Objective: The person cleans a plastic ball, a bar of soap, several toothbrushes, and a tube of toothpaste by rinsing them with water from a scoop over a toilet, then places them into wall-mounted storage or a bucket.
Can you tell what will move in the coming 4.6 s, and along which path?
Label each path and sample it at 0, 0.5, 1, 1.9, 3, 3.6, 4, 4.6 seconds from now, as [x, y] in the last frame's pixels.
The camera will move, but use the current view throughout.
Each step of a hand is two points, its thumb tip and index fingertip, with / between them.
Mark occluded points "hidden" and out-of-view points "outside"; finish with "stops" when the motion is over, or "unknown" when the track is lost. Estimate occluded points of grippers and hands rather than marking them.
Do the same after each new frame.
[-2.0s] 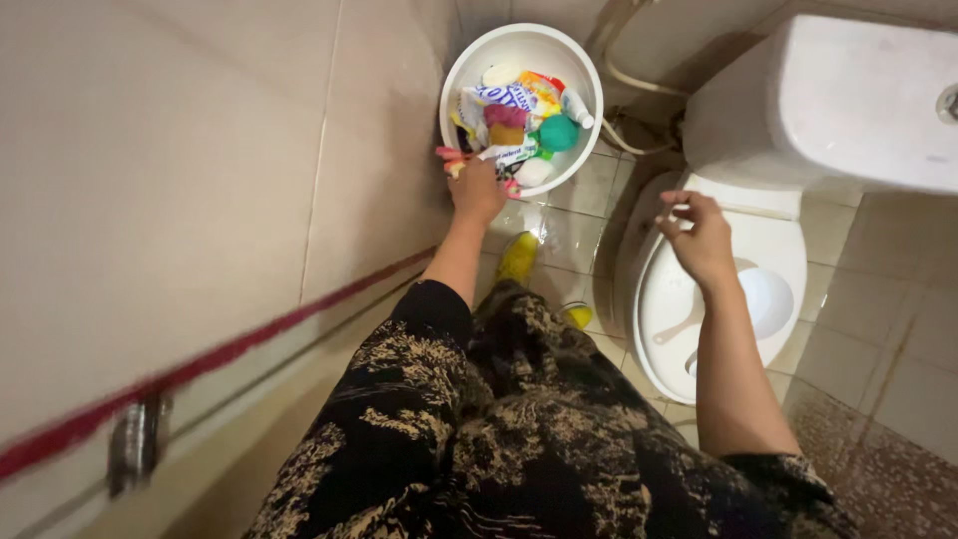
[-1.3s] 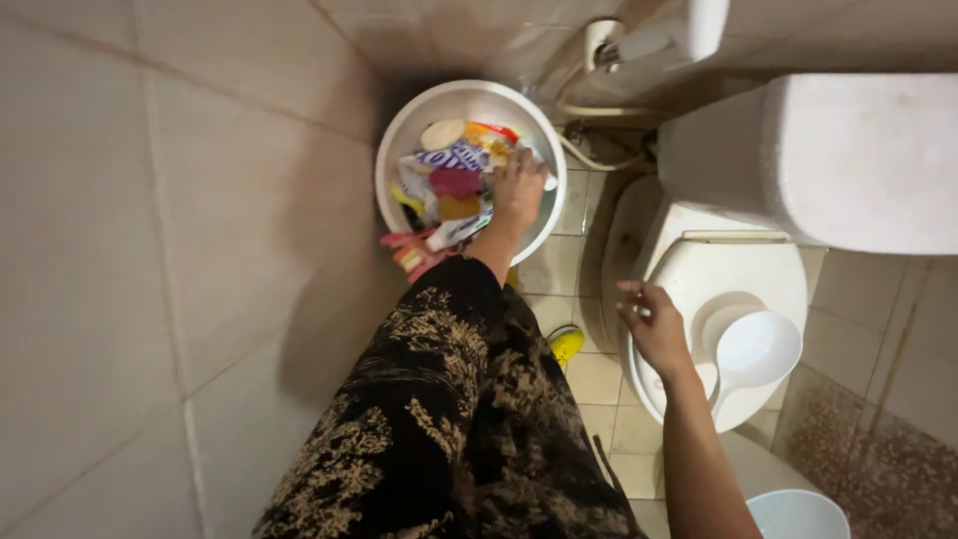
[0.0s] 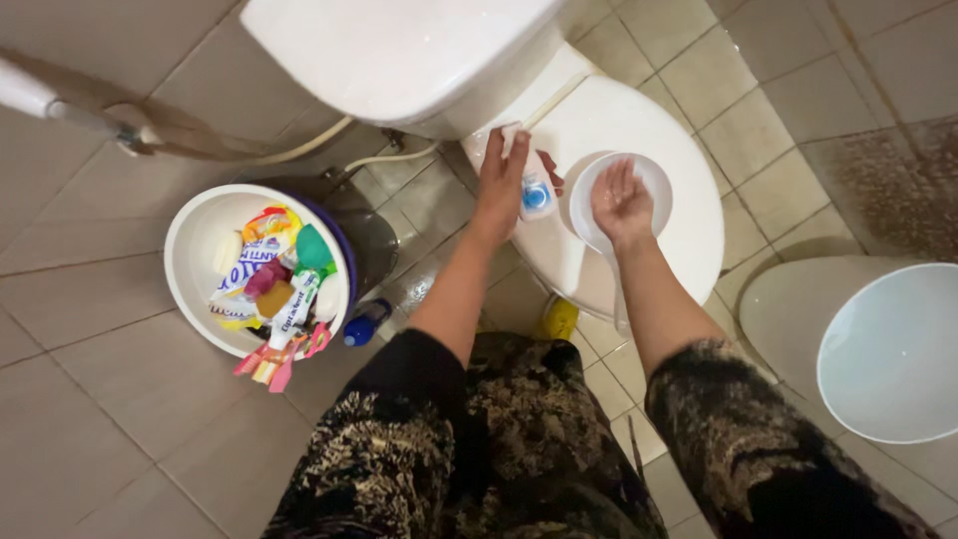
small white bottle with blue label: [531, 180] [671, 42] [749, 10] [743, 18] [657, 52] outside outside [644, 87]
white plastic water scoop: [623, 207] [623, 207] [623, 207] [623, 207] [724, 131] outside [669, 176] [596, 213]
left hand: [525, 132]/[528, 132] [637, 33]/[642, 29] [682, 26]/[673, 34] [663, 15]/[658, 73] [662, 77]/[655, 50] outside outside [650, 119]/[628, 64]
right hand: [637, 161]/[628, 158] [670, 22]/outside outside outside [708, 207]/[702, 206] [897, 42]/[890, 41] [674, 219]/[653, 230] [606, 254]/[625, 262]

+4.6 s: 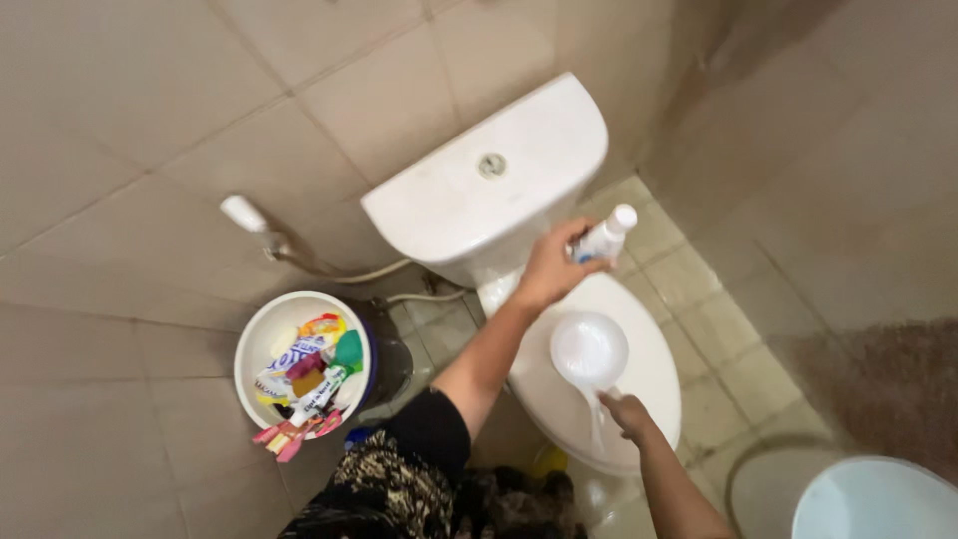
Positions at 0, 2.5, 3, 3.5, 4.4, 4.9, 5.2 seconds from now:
round green plastic container: [349, 352] [349, 352] [349, 352] [349, 352] [340, 353] [333, 388] [419, 388]
white plastic water scoop: [588, 352] [524, 361] stops
left hand: [609, 265]/[596, 230] [312, 311]/[283, 284] [263, 437]/[225, 432] [279, 472]/[254, 465] [260, 442]/[240, 431] [343, 396]/[333, 385] [408, 400]/[404, 382]

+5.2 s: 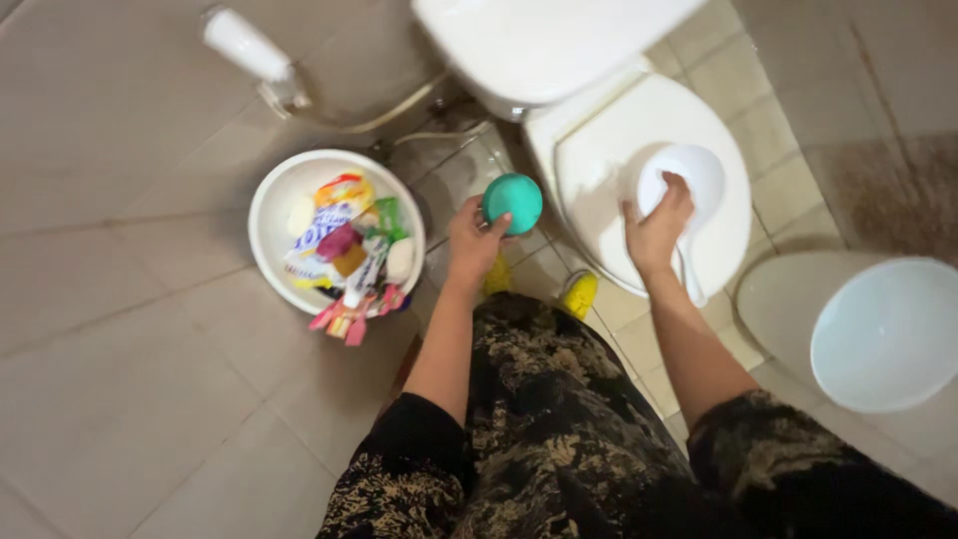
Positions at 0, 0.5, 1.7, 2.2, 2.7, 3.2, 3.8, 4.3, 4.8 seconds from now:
round green plastic container: [512, 204] [642, 233] [820, 305] [801, 310] [788, 292] [680, 229] [640, 192] [717, 150] [778, 167]
white plastic water scoop: [681, 187] [710, 227] [827, 402] [813, 360] [873, 356] [699, 260] [644, 240] stops
left hand: [507, 216]/[494, 197] [636, 241]/[625, 222] [816, 308]/[805, 297] [797, 312]/[788, 301] [784, 296]/[772, 284] [678, 232]/[666, 219] [636, 180]/[631, 182] [672, 133]/[687, 143] [772, 135]/[790, 138]
right hand: [618, 208]/[662, 180] [676, 279]/[671, 282] [795, 408]/[784, 411] [788, 377]/[778, 378] [838, 398]/[825, 397] [693, 312]/[684, 319] [674, 236]/[660, 239] [734, 152]/[710, 140] [852, 109]/[805, 131]

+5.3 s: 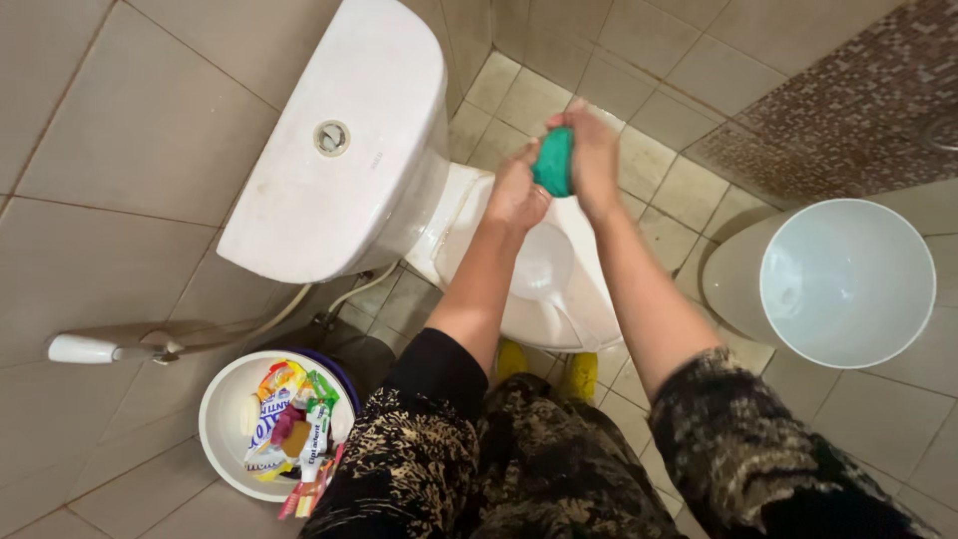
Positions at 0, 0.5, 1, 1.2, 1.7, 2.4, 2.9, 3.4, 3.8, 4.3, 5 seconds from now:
round green plastic container: [555, 162] [537, 141] [542, 151] [552, 139] [548, 140] [580, 219] [600, 222] [549, 246] [493, 279] [513, 221] [609, 107]
white plastic water scoop: [537, 264] [537, 264] [537, 264] [537, 264] [537, 264] [537, 264] [537, 264] [537, 264] [538, 269] [595, 235] [736, 101]
left hand: [535, 139]/[556, 134] [553, 133]/[540, 131] [540, 136]/[528, 139] [541, 133]/[526, 131] [546, 128]/[527, 134] [573, 175]/[571, 183] [591, 239]/[571, 213] [515, 250]/[531, 242] [522, 291]/[487, 258] [510, 200]/[501, 206] [598, 76]/[589, 84]
right hand: [575, 104]/[560, 134] [572, 126]/[553, 129] [575, 141]/[566, 143] [578, 111]/[563, 124] [581, 108]/[568, 107] [618, 160]/[607, 162] [632, 180]/[619, 170] [611, 200]/[568, 203] [554, 308]/[576, 307] [604, 284]/[604, 290] [720, 173]/[716, 175]

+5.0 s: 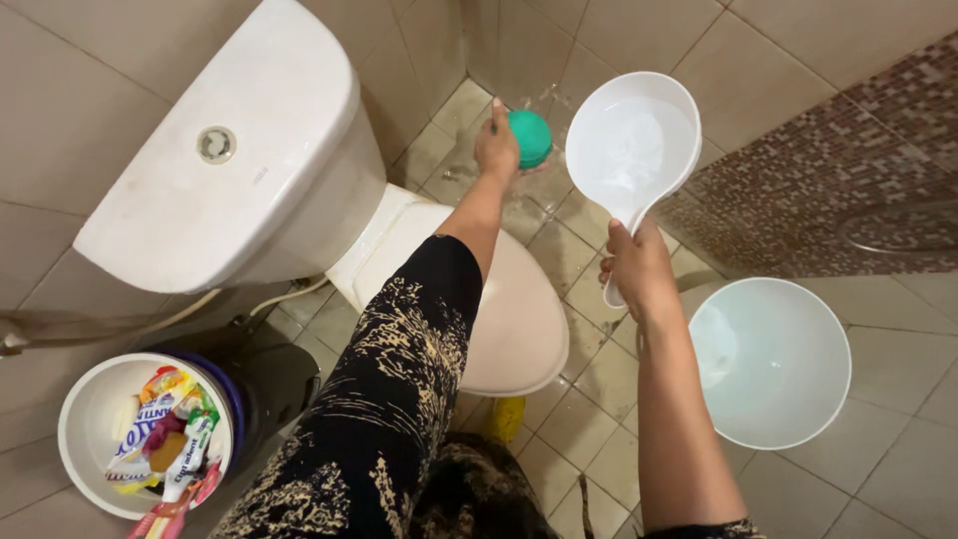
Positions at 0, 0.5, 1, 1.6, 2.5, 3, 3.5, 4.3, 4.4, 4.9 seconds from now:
round green plastic container: [525, 138] [530, 137] [494, 151] [419, 206] [758, 262] [805, 345] [945, 460] [850, 207] [858, 131] outside
white plastic water scoop: [633, 145] [629, 141] [576, 171] [459, 302] [459, 322] stops
left hand: [513, 102]/[508, 111] [548, 127]/[529, 109] [510, 148]/[484, 124] [421, 215]/[399, 172] [542, 290]/[513, 205] [555, 361]/[541, 299] [765, 425]/[744, 365] [727, 221]/[697, 156] [708, 171]/[672, 97] [540, 39]/outside
right hand: [613, 220]/[611, 223] [613, 213]/[609, 227] [574, 232]/[561, 247] [470, 346]/[474, 350] [770, 319]/[771, 279] [818, 405]/[839, 372] outside [901, 239]/[897, 199] [923, 157]/[917, 111] outside

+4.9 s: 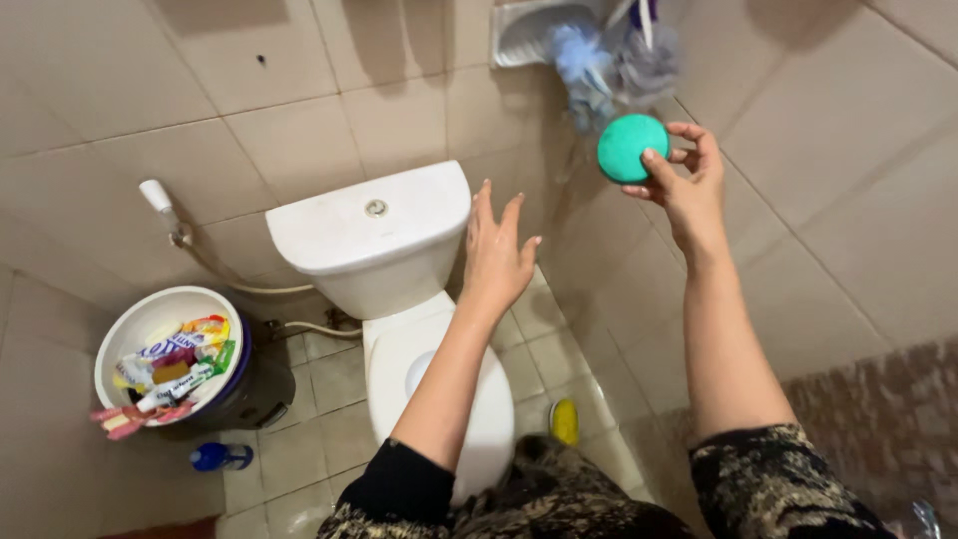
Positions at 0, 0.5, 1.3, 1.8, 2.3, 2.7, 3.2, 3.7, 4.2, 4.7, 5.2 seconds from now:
round green plastic container: [632, 148] [633, 10] outside outside outside outside hidden hidden hidden hidden hidden
left hand: [537, 243]/[518, 195] [555, 152]/[534, 111] [543, 34]/outside [549, 40]/outside [550, 71]/[510, 1] [480, 226]/[432, 184] [380, 476]/[302, 486] outside outside outside outside
right hand: [646, 154]/[671, 126] [654, 17]/outside unknown

